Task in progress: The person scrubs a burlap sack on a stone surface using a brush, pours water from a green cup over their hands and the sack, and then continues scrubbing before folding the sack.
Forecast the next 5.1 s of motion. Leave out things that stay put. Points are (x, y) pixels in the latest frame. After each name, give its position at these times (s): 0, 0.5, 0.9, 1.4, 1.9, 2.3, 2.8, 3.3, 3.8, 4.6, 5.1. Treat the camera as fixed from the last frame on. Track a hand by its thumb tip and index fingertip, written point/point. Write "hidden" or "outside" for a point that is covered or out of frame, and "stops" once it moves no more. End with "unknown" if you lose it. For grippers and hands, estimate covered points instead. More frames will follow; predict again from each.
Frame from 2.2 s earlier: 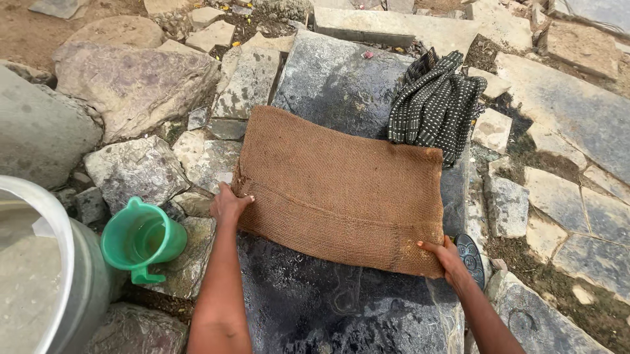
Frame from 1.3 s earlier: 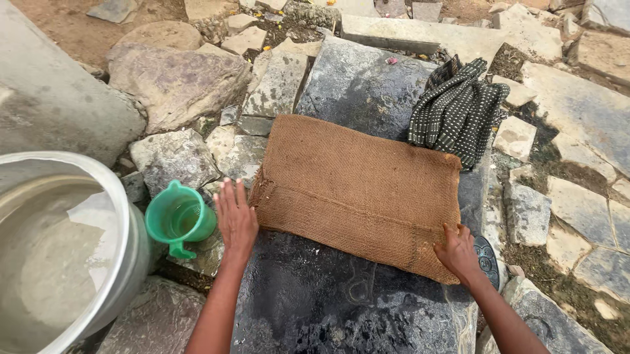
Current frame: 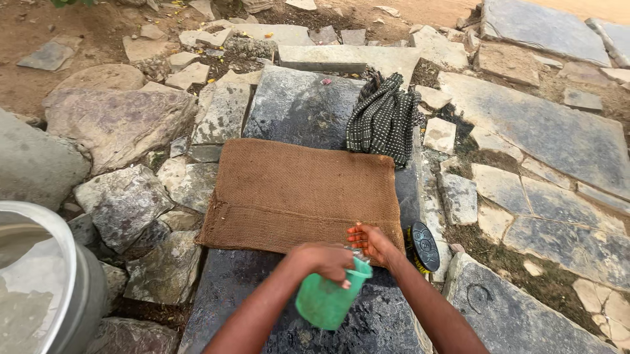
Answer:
green plastic mug: (331, 293) (340, 281) (364, 280) (356, 195) (350, 232) (361, 226) (337, 223) (351, 228) (332, 204) (343, 160) (358, 167)
left hand: (344, 289)/(350, 277) (333, 300)/(334, 296) (383, 273)/(378, 264) (350, 214)/(352, 212) (337, 238)/(341, 229) (277, 173)/(292, 163) (315, 184)/(312, 189) (286, 194)/(289, 189) (246, 169)/(244, 170) (316, 141)/(322, 144) (323, 132)/(328, 132)
right hand: (360, 225)/(350, 234) (404, 202)/(394, 192) (382, 222)/(378, 219) (408, 140)/(409, 125) (394, 221)/(360, 219) (368, 220)/(362, 221) (359, 223)/(352, 223) (337, 210)/(340, 213) (349, 213)/(346, 209) (370, 135)/(362, 138) (387, 146)/(380, 152)

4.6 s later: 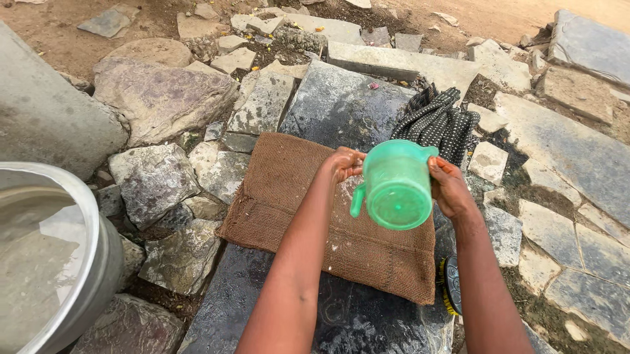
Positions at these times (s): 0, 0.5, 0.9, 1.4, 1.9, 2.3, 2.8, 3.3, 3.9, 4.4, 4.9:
green plastic mug: (397, 184) (410, 193) (410, 196) (395, 225) (310, 252) (64, 196) (58, 225) (74, 223) (23, 224) (54, 218) (258, 279)
left hand: (364, 155)/(370, 158) (376, 147)/(381, 148) (376, 161)/(379, 156) (344, 185)/(352, 163) (205, 165)/(205, 156) (47, 179)/(52, 174) (21, 231)/(27, 226) (37, 245)/(44, 236) (23, 208)/(28, 183) (39, 254)/(75, 199) (219, 288)/(235, 275)
right hand: (431, 161)/(420, 162) (448, 176)/(437, 181) (439, 182)/(436, 188) (401, 207)/(411, 215) (300, 234)/(320, 218) (69, 212)/(88, 195) (44, 256)/(53, 251) (68, 262)/(76, 259) outside (67, 255)/(55, 244) (279, 294)/(281, 287)

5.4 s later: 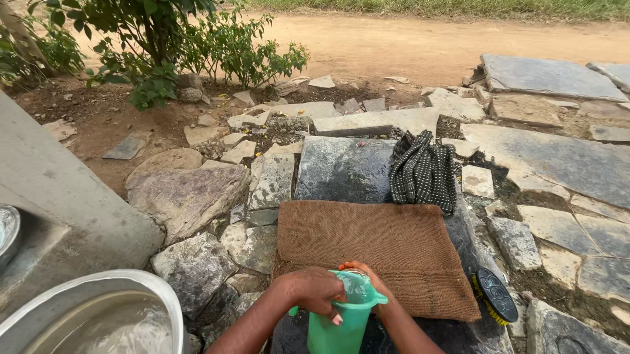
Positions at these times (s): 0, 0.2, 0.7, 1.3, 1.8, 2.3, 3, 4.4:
green plastic mug: (341, 313) (326, 295) (284, 284) (286, 247) (306, 265) (320, 263) (391, 263) (353, 291)
left hand: (335, 328)/(332, 312) (317, 318)/(314, 306) (272, 303)/(275, 295) (269, 268)/(275, 269) (307, 265)/(308, 262) (309, 271)/(312, 270) (380, 278)/(382, 275) (368, 290)/(365, 281)
right hand: (352, 261)/(343, 265) (334, 235)/(332, 242) (312, 235)/(307, 228) (310, 153)/(308, 166) (327, 218)/(321, 223) (372, 169)/(364, 165) (429, 201)/(433, 214) (430, 225)/(424, 219)

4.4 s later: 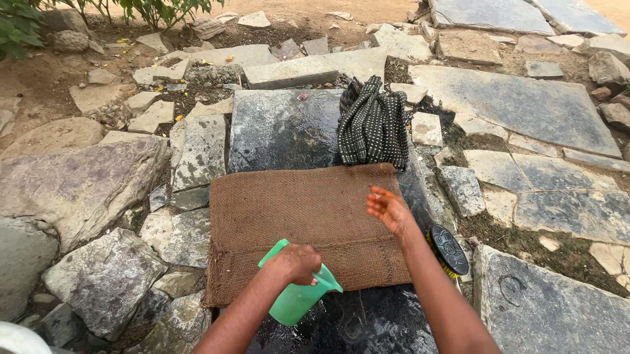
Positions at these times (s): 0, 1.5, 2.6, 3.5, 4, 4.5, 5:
green plastic mug: (297, 287) (111, 326) outside outside stops
dark scrub brush with yellow bristles: (448, 251) (448, 251) (448, 251) (443, 242) (363, 222) (317, 249) (276, 259)
left hand: (314, 286)/(310, 274) (147, 316)/(141, 301) outside (241, 270)/(214, 258) (258, 281)/(235, 262) (257, 282)/(234, 263) (242, 285)/(226, 265)
right hand: (378, 196)/(373, 189) (226, 225)/(219, 213) (303, 201)/(299, 192) (432, 256)/(452, 226) (360, 233)/(377, 206) (318, 268)/(320, 237) (278, 281)/(280, 248)

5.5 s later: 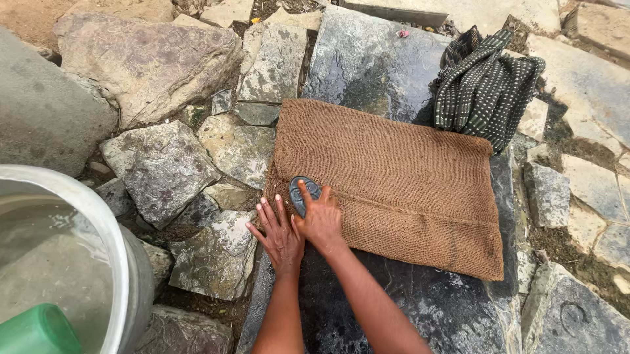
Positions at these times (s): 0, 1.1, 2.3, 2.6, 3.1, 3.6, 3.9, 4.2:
dark scrub brush with yellow bristles: (304, 195) (349, 163) (338, 144) (349, 129) (293, 140) (298, 141) (291, 97) (284, 109)
left hand: (293, 216)/(276, 196) (293, 215)/(280, 195) (298, 188)/(285, 165) stops
right hand: (300, 220)/(307, 182) (345, 190)/(355, 161) (341, 176)/(351, 144) (350, 159)/(356, 130) (304, 172)/(297, 142) (312, 178)/(297, 149) (304, 131)/(294, 103) (296, 144)/(294, 113)

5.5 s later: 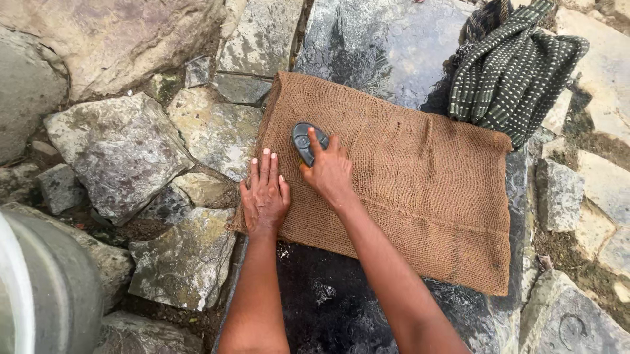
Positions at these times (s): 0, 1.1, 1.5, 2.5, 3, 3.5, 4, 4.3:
dark scrub brush with yellow bristles: (309, 144) (357, 145) (390, 128) (281, 132) (303, 73) (321, 87) (392, 120) (323, 125)
right hand: (308, 169)/(316, 130) (350, 170)/(369, 136) (380, 149)/(399, 118) (298, 157)/(278, 128) (297, 95)/(313, 64) (315, 109)/(332, 77) (376, 135)/(402, 110) (314, 149)/(323, 116)

